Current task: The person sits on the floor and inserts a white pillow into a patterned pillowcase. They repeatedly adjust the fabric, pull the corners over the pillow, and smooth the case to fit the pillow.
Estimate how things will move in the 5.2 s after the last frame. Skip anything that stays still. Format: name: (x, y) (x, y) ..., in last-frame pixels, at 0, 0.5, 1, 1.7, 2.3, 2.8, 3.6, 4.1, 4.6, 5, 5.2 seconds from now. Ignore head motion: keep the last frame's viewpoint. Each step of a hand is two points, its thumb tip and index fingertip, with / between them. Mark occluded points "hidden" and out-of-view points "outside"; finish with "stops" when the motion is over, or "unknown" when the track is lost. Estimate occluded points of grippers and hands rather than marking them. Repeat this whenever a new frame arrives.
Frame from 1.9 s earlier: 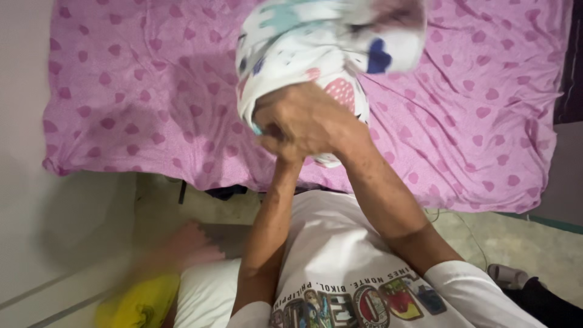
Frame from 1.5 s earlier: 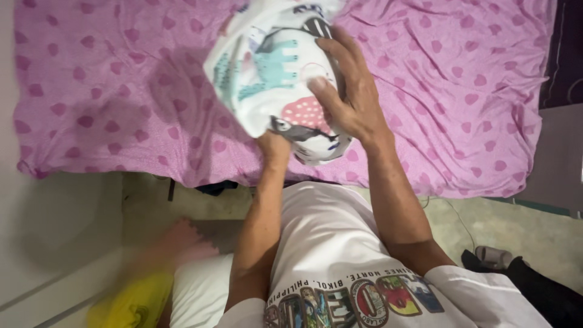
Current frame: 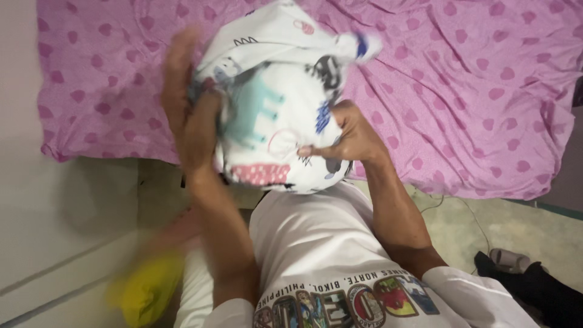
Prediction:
patterned pillowcase with white pillow inside: (278, 102) (268, 102) (293, 95) (305, 74) (258, 82) (279, 84) (296, 111) (306, 119) (309, 97) (322, 95) (325, 87)
left hand: (217, 86)/(195, 46) (176, 76)/(155, 61) (244, 80)/(244, 80) (316, 125)/(315, 123) (211, 91)/(224, 70) (250, 96)/(211, 82) (219, 98)/(232, 85) (240, 80)/(259, 72) (285, 119)/(274, 126) (284, 108)/(283, 110) (310, 107)/(297, 106)
right hand: (305, 151)/(309, 141) (319, 142)/(325, 127) (312, 128)/(320, 95) (317, 87)/(331, 61) (342, 104)/(322, 97) (326, 121)/(316, 80) (333, 104)/(329, 90) (341, 111)/(345, 83) (349, 90)/(343, 79) (350, 109)/(354, 89) (344, 113)/(346, 96)

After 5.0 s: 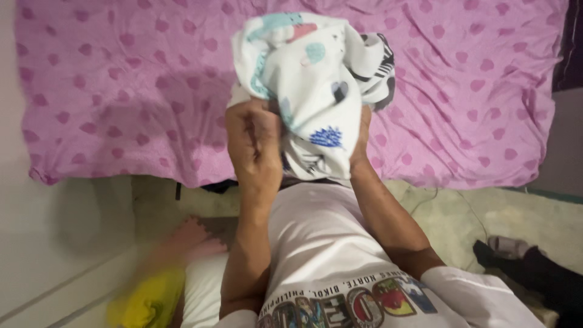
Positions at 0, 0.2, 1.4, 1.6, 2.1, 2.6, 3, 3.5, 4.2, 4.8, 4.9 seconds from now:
patterned pillowcase with white pillow inside: (308, 89) (310, 81) (320, 87) (318, 91) (326, 78) (318, 70) (305, 72) (303, 93) (295, 75) (296, 85) (296, 84)
left hand: (268, 105)/(268, 107) (294, 103)/(282, 103) (261, 94)/(283, 73) (262, 93)/(287, 73) (240, 100)/(235, 83) (293, 76)/(275, 62) (290, 99)/(251, 79) (315, 160)/(311, 148) (331, 99)/(288, 77) (298, 84)/(287, 59) (310, 80)/(301, 59)
right hand: (338, 102)/(341, 82) (333, 107)/(334, 89) (330, 112)/(338, 82) (326, 108)/(328, 94) (352, 79)/(353, 71) (338, 82)/(338, 77) (349, 77)/(350, 76) (356, 83)/(353, 78) (336, 86)/(349, 67) (338, 73)/(343, 69) (331, 80)/(339, 71)

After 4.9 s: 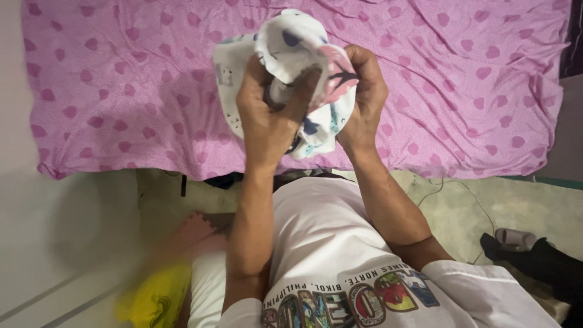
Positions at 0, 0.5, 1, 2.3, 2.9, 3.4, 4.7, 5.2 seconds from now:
patterned pillowcase with white pillow inside: (290, 80) (260, 74) (266, 76) (254, 63) (258, 73) (259, 76) (255, 83) (267, 77)
left hand: (304, 76)/(293, 54) (289, 85)/(278, 63) (283, 96)/(274, 81) (264, 66)/(255, 51) (232, 65)/(243, 52) (297, 111)/(282, 70) (248, 85)/(245, 70) (275, 89)/(247, 57)
right hand: (327, 75)/(336, 65) (296, 100)/(310, 71) (321, 72)/(318, 54) (283, 57)/(276, 40) (308, 85)/(284, 38) (303, 56)/(296, 34) (287, 89)/(287, 51) (297, 67)/(289, 50)

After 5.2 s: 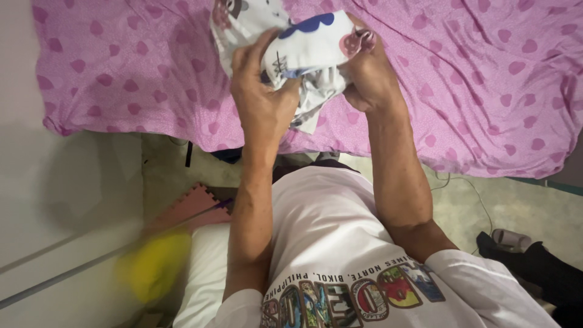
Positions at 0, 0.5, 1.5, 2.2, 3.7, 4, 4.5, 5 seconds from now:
patterned pillowcase with white pillow inside: (293, 56) (290, 64) (286, 63) (285, 81) (282, 71) (284, 68) (295, 65) (282, 55)
left hand: (301, 70)/(276, 31) (280, 69)/(279, 50) (281, 60)/(274, 42) (254, 55)/(250, 33) (319, 130)/(323, 97) (295, 108)/(302, 91) (319, 130)/(292, 131) (250, 66)/(251, 75)
right hand: (326, 49)/(321, 29) (316, 92)/(312, 45) (316, 63)/(314, 33) (302, 70)/(299, 45) (301, 65)/(297, 39) (302, 63)/(300, 37) (350, 13)/(344, 6) (328, 59)/(321, 22)

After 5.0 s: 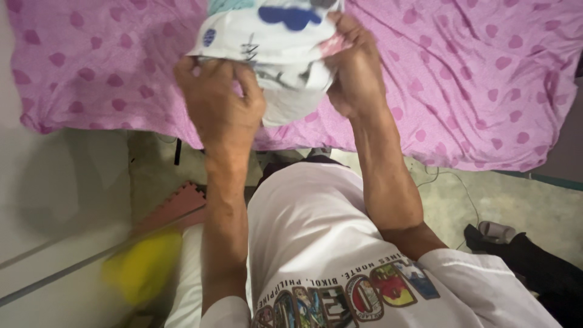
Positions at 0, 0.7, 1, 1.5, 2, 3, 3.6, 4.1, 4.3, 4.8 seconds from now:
patterned pillowcase with white pillow inside: (271, 50) (302, 51) (308, 51) (307, 56) (309, 48) (312, 49) (331, 49) (276, 50) (265, 50) (256, 54)
left hand: (238, 62)/(240, 71) (289, 82)/(287, 51) (290, 90)/(284, 66) (294, 104)/(276, 77) (289, 74)/(269, 51) (289, 75)/(294, 53) (309, 83)/(323, 66) (235, 55)/(239, 35) (214, 48)/(220, 43) (262, 72)/(242, 70)
right hand: (319, 55)/(312, 16) (331, 50)/(320, 40) (345, 22)/(334, 28) (349, 23)/(355, 8) (371, 47)/(366, 5) (353, 13)/(366, 21) (385, 15)/(373, 24) (348, 42)/outside (312, 46)/(317, 18) (309, 26)/(310, 25)

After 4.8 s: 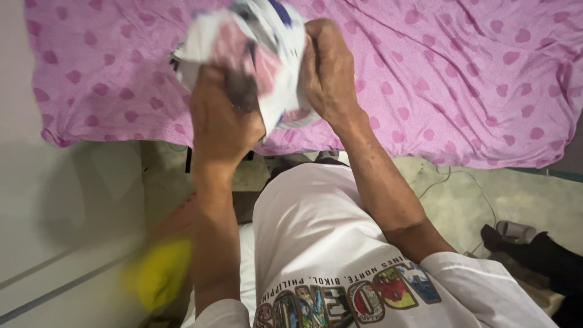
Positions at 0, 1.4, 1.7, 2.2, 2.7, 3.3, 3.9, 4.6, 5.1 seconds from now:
patterned pillowcase with white pillow inside: (253, 62) (275, 88) (265, 97) (246, 103) (226, 108) (222, 101) (247, 107) (244, 106) (250, 104)
left hand: (259, 80)/(239, 78) (255, 106)/(225, 81) (260, 121)/(239, 96) (208, 107)/(180, 91) (165, 120)/(138, 112) (176, 108)/(149, 96) (225, 127)/(210, 107) (229, 129)/(221, 104) (219, 127)/(247, 85)
right hand: (304, 32)/(305, 31) (296, 33)/(316, 68) (307, 21)/(323, 57) (312, 44)/(318, 60) (306, 59)/(311, 60) (292, 76)/(298, 68) (318, 25)/(319, 49) (318, 28)/(327, 51) (301, 46)/(302, 44)

